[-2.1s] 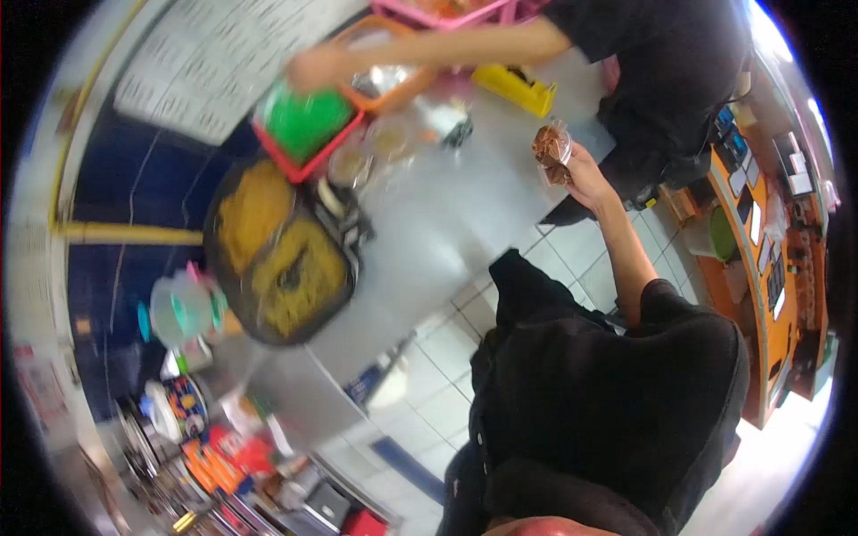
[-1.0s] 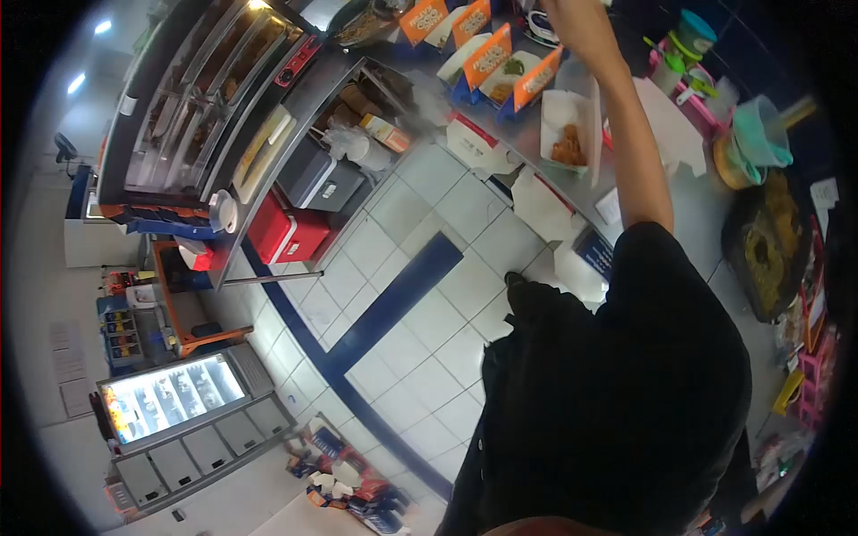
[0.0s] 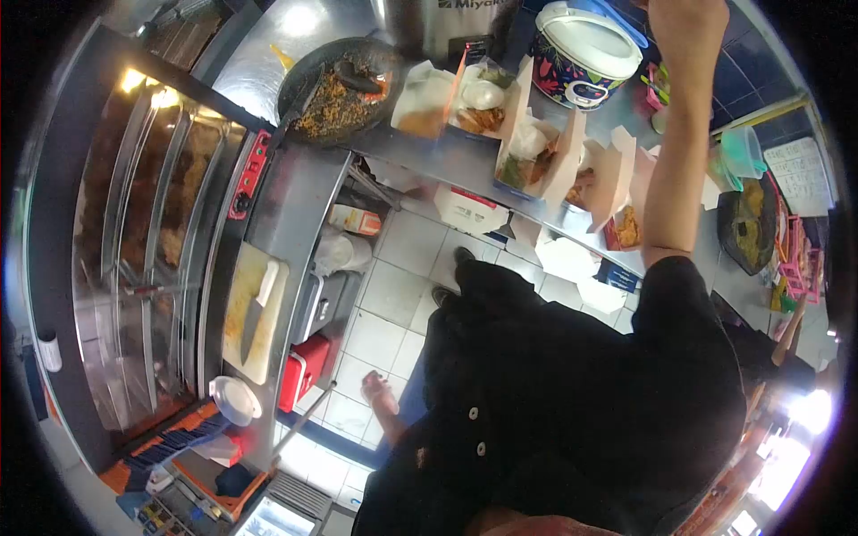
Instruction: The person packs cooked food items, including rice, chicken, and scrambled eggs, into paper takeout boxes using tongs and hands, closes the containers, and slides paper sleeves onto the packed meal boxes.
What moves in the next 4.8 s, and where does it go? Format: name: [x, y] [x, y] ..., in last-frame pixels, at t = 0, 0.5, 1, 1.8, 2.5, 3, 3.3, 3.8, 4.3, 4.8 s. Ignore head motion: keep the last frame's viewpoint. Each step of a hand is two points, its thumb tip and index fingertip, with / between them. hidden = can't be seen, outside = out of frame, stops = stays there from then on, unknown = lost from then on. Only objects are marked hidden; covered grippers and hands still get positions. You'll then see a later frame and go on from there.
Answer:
orange and blue katsu meal box: [424, 102] [424, 102] [424, 102] [426, 104] [419, 108] [423, 111] [417, 113] [419, 101] [410, 105] [442, 110]
left hand: [376, 373]/[378, 371] [402, 353]/[404, 353] [338, 306]/[338, 304] [419, 71]/[418, 67] [432, 66]/[430, 67] [434, 63]/[431, 64] [436, 73]/[436, 73] [429, 72]/[429, 70] [423, 80]/[425, 80] [424, 87]/[417, 84]

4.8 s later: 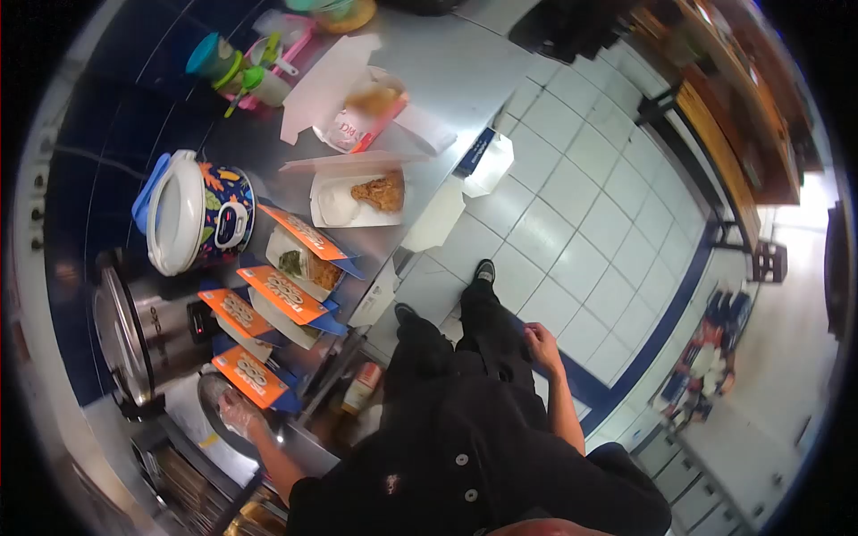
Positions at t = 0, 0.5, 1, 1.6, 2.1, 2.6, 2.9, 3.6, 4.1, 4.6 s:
orange sauce packet: hidden hidden hidden hidden outside outside outside [384, 66] [302, 160] [318, 193]
orange sauce packet: hidden hidden hidden hidden outside outside outside [383, 36] [372, 64] [364, 87]
left hand: [232, 390]/[230, 390] [429, 400]/[428, 402] [432, 296]/[429, 298] [489, 235]/[478, 237] [497, 81]/[495, 91] [510, 93]/[512, 103] [578, 163]/[580, 174] [459, 222]/[457, 229] [419, 243]/[414, 249] [358, 227]/[337, 235]
right hand: [527, 329]/[525, 325] [603, 296]/[603, 304] [628, 230]/[627, 235] outside outside outside outside [384, 14]/[383, 15] [285, 114]/[281, 112] [385, 89]/[394, 79]

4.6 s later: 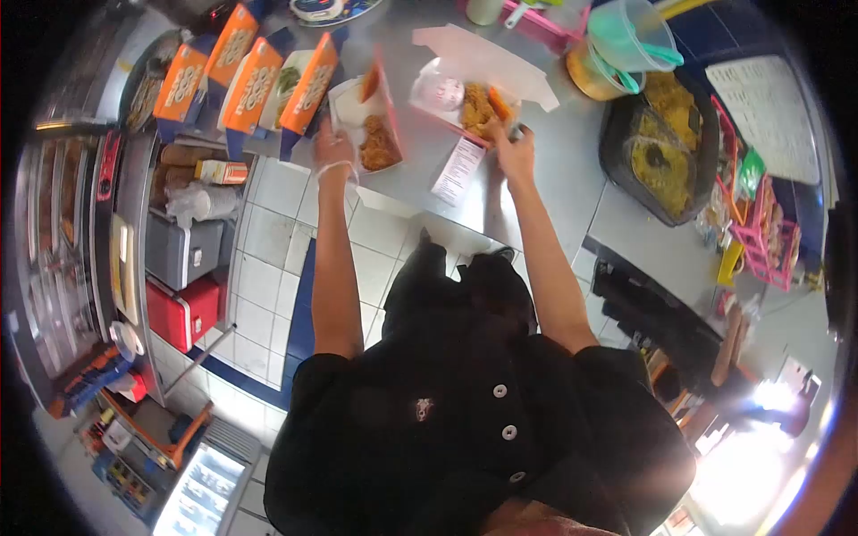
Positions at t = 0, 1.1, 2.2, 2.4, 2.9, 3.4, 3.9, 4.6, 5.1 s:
red takeout box with chicken and rice: [366, 123] [453, 145] [560, 181] [565, 184] [600, 198] [622, 208] stops
takeout box with chicken and wrapped rice: [465, 103] [569, 185] [644, 229] [657, 238] [675, 256] [686, 264] stops
orange sauce packet: [369, 83] [448, 111] [570, 154] [578, 158] [614, 176] [620, 180] stops
orange sauce packet: [497, 102] [583, 178] [638, 214] [647, 221] [665, 236] [675, 240] stops
white paper receipt: [459, 172] [545, 237] [605, 253] [618, 254] [628, 262] [626, 262] [631, 276] [636, 283] [643, 274]
left hand: [342, 134]/[331, 114] [437, 174]/[405, 154] [550, 203]/[523, 183] [553, 207]/[530, 186] [592, 222]/[583, 219] [616, 256]/[600, 242] [605, 260]/[599, 246] [600, 260]/[595, 246] [579, 255]/[575, 240]
right hand: [497, 126]/[515, 131] [587, 209]/[589, 201] [639, 239]/[638, 232] [648, 245]/[646, 239] [667, 256]/[669, 252] [650, 285]/[649, 281] [631, 278]/[622, 279] [633, 285]/[624, 282] [627, 296]/[621, 288]

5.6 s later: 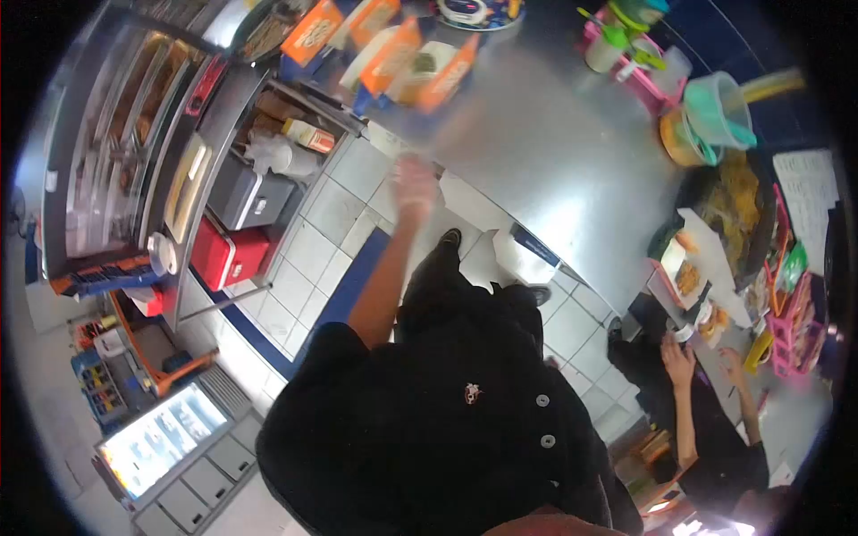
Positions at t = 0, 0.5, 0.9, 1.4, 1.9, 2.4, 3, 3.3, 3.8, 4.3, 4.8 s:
orange and blue katsu meal box: [433, 75] [443, 83] [506, 97] [509, 99] [566, 162] [648, 236] stops
orange and blue katsu meal box: [379, 60] [379, 60] [379, 60] [378, 59] [460, 120] [584, 173] stops
orange and blue katsu meal box: [369, 20] [369, 20] [369, 20] [369, 20] [369, 20] [369, 20] [409, 57] [461, 92] [466, 98] [467, 100] [457, 93]
left hand: [431, 174]/[423, 159] [451, 129]/[455, 118] [527, 143]/[524, 127] [370, 107]/[362, 92] [506, 145]/[507, 131] [519, 112]/[504, 88] [457, 58]/[445, 54] [404, 70]/[391, 68] [414, 99]/[417, 100] [403, 98]/[409, 97] [406, 93]/[412, 95]
right hand: [557, 354]/[557, 353] [539, 334]/[545, 328] [519, 340]/[524, 335] [553, 152]/[559, 153] [602, 187]/[600, 186] [661, 277]/[670, 280] [536, 187]/[550, 182] [506, 100]/[516, 104] [502, 65]/[504, 76] [506, 62]/[512, 76] [498, 71]/[502, 82]

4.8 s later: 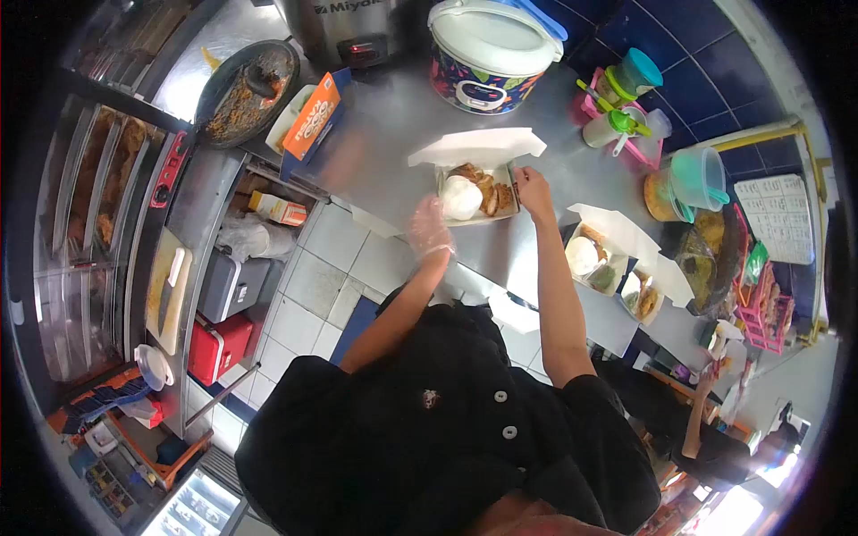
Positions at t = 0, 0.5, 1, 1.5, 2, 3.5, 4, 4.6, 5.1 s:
orange and blue katsu meal box: [642, 295] [642, 295] [642, 295] [642, 295] [642, 295] [642, 295] [642, 295] [651, 300] [661, 300]
orange and blue katsu meal box: [594, 260] [594, 260] [594, 260] [594, 260] [594, 260] [608, 266] [611, 264] [609, 264] [614, 258]
orange and blue katsu meal box: [476, 192] [478, 193] [476, 194] [476, 194] [493, 207] [529, 223] [531, 220] [524, 218] [524, 218]
orange and blue katsu meal box: [306, 119] [306, 119] [301, 124] [350, 127] [377, 159] [467, 189] stops
left hand: [434, 202]/[434, 199] [438, 190]/[432, 199] [299, 152]/[270, 151] [326, 126]/[303, 113] [340, 152]/[338, 146] [563, 265]/[581, 244] [581, 259]/[575, 253] [586, 245]/[569, 243] [624, 272]/[614, 265]
right hand: [516, 167]/[516, 175] [513, 177]/[517, 180] [529, 216]/[530, 211] [529, 235]/[532, 230] [533, 225]/[538, 220] [574, 274]/[584, 270] [575, 270]/[580, 271] [616, 294]/[613, 300] [672, 309]/[666, 304]

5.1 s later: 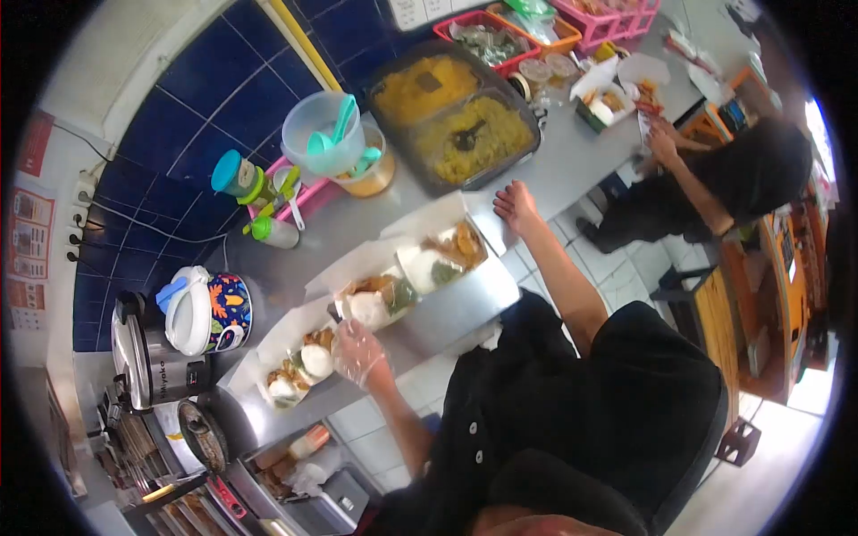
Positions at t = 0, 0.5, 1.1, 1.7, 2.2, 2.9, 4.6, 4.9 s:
black mesh food cover: [450, 118] [456, 91] [425, 27] [441, 23] [443, 24] [438, 20] hidden [477, 33]
small black serving scoop: [466, 137] [466, 137] [466, 140] [477, 120] [473, 160] [458, 166] hidden [497, 100]
left hand: [356, 320]/[352, 323] [482, 154]/[476, 117] [424, 49]/[432, 8] [421, 42]/[421, 9] [426, 43]/[419, 10] [429, 43]/[420, 9] unknown
right hand: [512, 183]/[504, 188] [509, 145]/[500, 144] [481, 134]/[475, 123] [492, 133]/[491, 131] [497, 154]/[497, 152] [475, 166]/[480, 167] unknown

